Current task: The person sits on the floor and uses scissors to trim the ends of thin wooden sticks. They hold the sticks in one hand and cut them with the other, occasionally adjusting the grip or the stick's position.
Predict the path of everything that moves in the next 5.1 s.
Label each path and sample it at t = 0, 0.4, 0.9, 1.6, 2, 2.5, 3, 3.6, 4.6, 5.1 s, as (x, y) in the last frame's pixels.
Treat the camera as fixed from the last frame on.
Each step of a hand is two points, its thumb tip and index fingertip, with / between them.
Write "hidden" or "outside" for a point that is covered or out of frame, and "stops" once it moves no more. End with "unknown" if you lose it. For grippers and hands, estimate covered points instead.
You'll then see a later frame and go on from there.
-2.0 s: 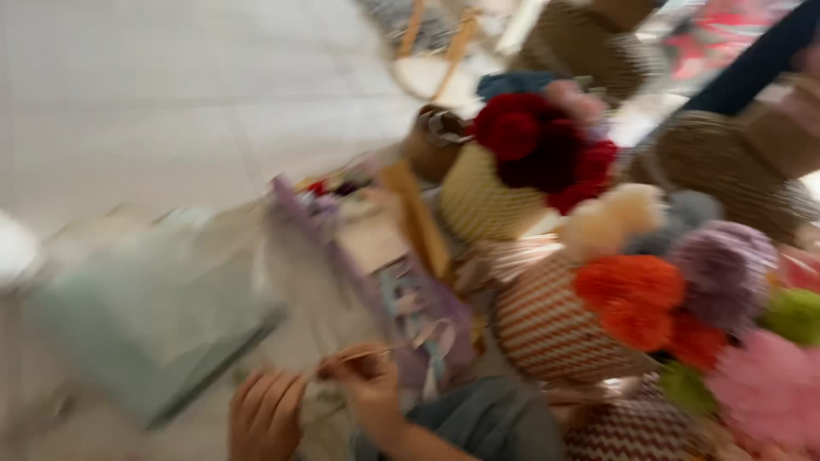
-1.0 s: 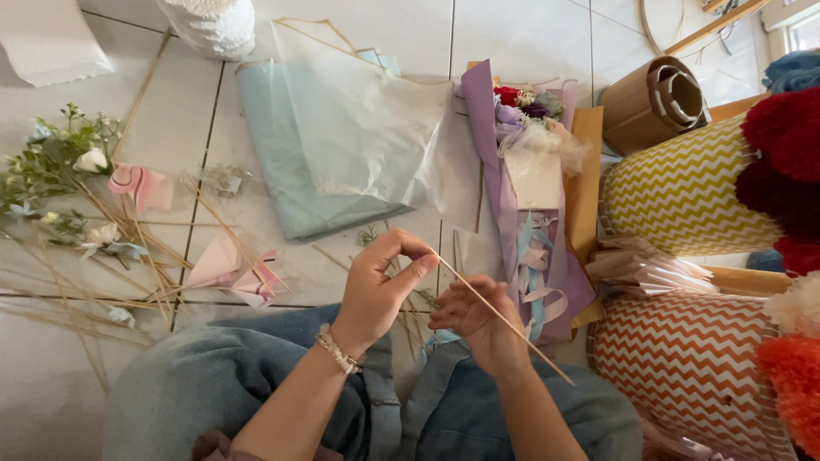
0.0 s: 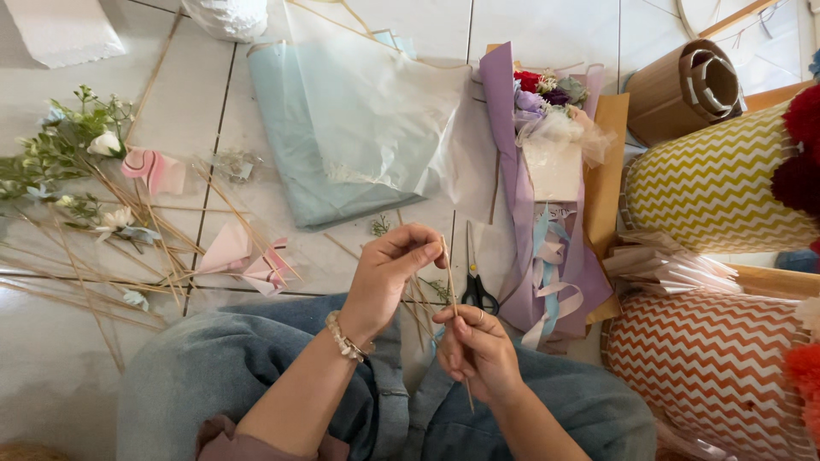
thin wooden stick: (457, 320) (458, 310) (455, 304) (453, 303) (450, 299) (456, 296) (467, 296) (463, 290) (469, 316) (460, 289)
left hand: (437, 246)/(440, 251) (431, 242)/(436, 246) (431, 252)/(443, 256) (420, 252)/(436, 261) (421, 241)/(427, 240) (426, 254)/(432, 252) (426, 233)/(432, 224) (431, 244)/(434, 254) (440, 258)/(446, 260) (435, 238)/(411, 218)
right hand: (455, 320)/(437, 316) (451, 310)/(438, 293) (449, 313)/(441, 293) (450, 313)/(439, 294) (449, 313)/(440, 291) (457, 305)/(454, 294) (469, 298)/(455, 291) (464, 293)/(458, 290) (467, 309)/(455, 309) (460, 292)/(450, 286)

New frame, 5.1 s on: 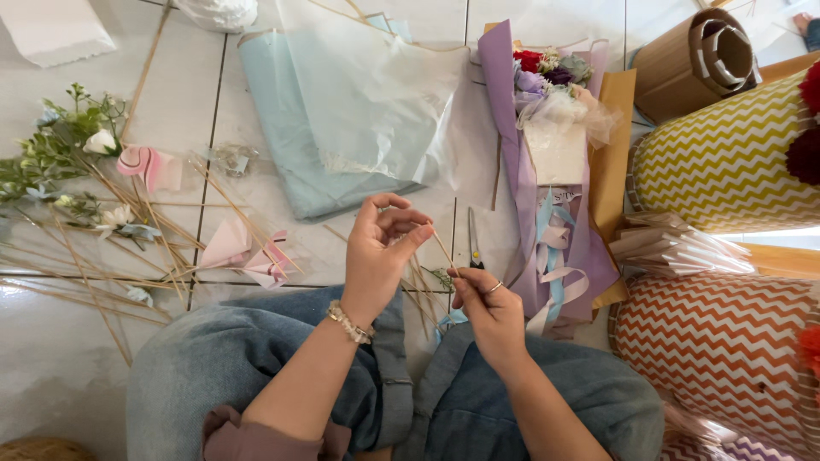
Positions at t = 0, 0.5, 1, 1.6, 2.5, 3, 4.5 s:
thin wooden stick: (460, 278) (464, 279) (459, 291) (463, 293) (459, 284) (457, 284) (438, 277)
left hand: (431, 227)/(407, 207) (430, 230)/(408, 199) (427, 237)/(413, 203) (417, 221)/(435, 214) (426, 235)/(427, 241) (428, 231)/(430, 240) (379, 248)/(372, 269)
right hand: (461, 280)/(451, 274) (462, 281)/(455, 275) (463, 291)/(449, 287) (464, 288)/(453, 282) (461, 291)/(449, 285) (459, 287)/(441, 286) (446, 284)/(440, 290)

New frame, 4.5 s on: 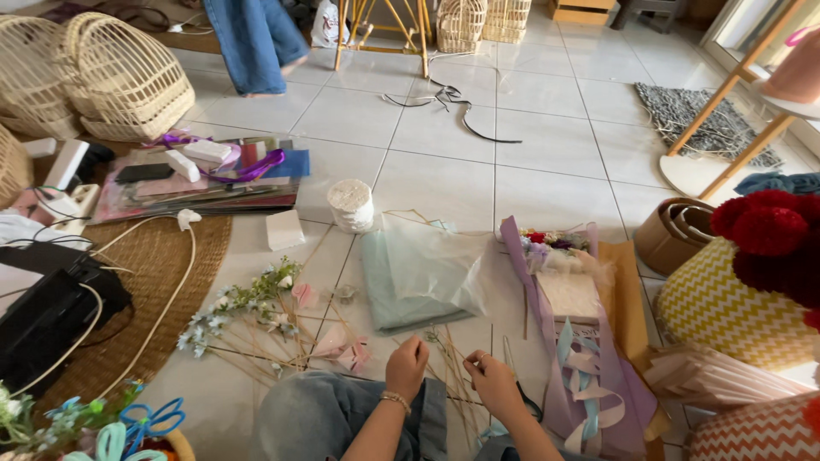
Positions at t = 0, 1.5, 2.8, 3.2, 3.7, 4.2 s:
left hand: (424, 342)/(420, 360) (435, 346)/(435, 352) (434, 346)/(437, 339) (434, 349)/(435, 347) (437, 354)/(437, 350) (445, 352)/(445, 350)

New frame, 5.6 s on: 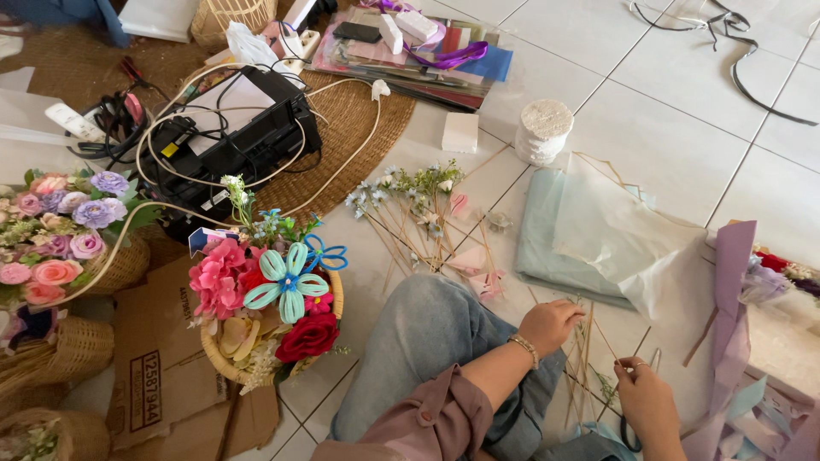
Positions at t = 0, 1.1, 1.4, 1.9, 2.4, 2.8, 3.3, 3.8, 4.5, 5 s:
left hand: (581, 315)/(584, 312) (593, 326)/(569, 332) (585, 328)/(579, 330) (587, 335)/(573, 332) (589, 331)/(576, 331) (585, 327)/(570, 328) (588, 326)/(577, 334) (583, 327)/(577, 327) (589, 323)/(591, 325) (590, 315)/(591, 312)

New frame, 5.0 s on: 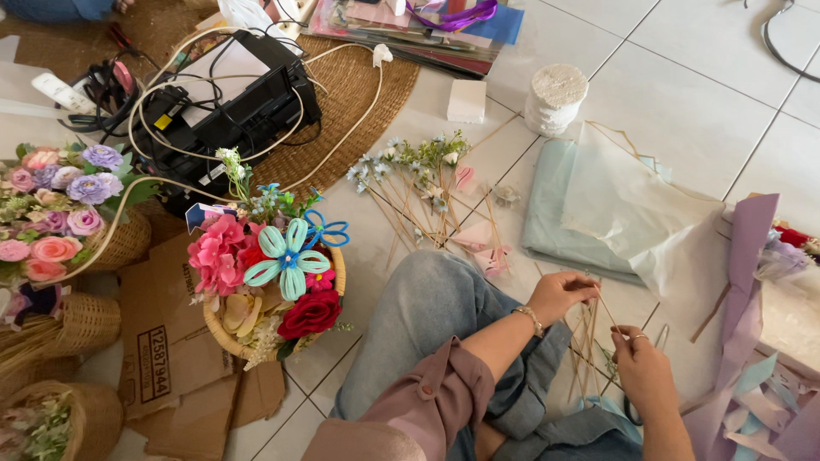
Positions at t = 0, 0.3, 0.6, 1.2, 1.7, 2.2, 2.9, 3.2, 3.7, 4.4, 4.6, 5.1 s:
thin wooden stick: (616, 329) (610, 328) (609, 328) (605, 326) (601, 333) (602, 327) (599, 329) (601, 338) (601, 341) (730, 416) (723, 429) (689, 423)
left hand: (598, 291)/(598, 288) (593, 286)/(590, 285) (592, 284)/(592, 284) (591, 283)/(589, 289) (593, 284)/(590, 292) (591, 284)/(590, 282) (590, 285)/(578, 272) (589, 285)/(577, 274) (596, 287)/(603, 273) (754, 359)/(758, 343) (742, 364)/(748, 361) (690, 377)/(695, 377)
right hand: (617, 336)/(612, 336) (609, 334)/(603, 335) (609, 331)/(602, 334) (609, 330)/(600, 333) (602, 325)/(586, 325) (602, 330)/(590, 330) (600, 329)/(587, 328) (601, 327)/(584, 325) (599, 328)/(585, 324) (694, 413)/(662, 389) (700, 430)/(671, 401) (674, 423)/(650, 402)

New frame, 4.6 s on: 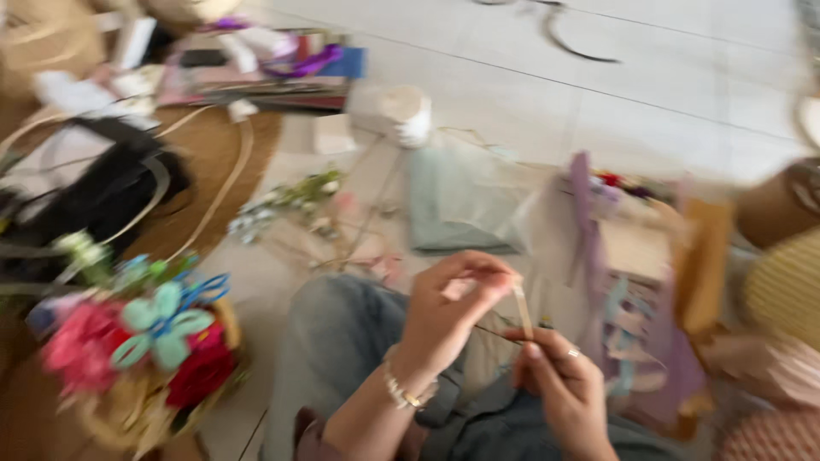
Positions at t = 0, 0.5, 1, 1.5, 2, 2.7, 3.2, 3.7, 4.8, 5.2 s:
thin wooden stick: (529, 338) (510, 344) (519, 336) (500, 349) (488, 351) (493, 357) (488, 354) (473, 358) (462, 361) (470, 365)
left hand: (506, 279)/(510, 275) (473, 303)/(479, 302) (465, 310)/(473, 301) (460, 318)/(465, 314) (442, 319)/(445, 319) (447, 333)/(455, 325) (444, 322)/(449, 319) (433, 312)/(437, 317) (437, 332)/(430, 309) (466, 335)/(449, 319)
right hand: (531, 349)/(510, 333) (520, 351)/(502, 342) (518, 345)/(502, 335) (510, 355)/(493, 343) (503, 360)/(485, 346) (507, 362)/(489, 350) (501, 362)/(487, 344) (490, 366)/(469, 346) (475, 367)/(458, 350) (478, 375)/(461, 351)

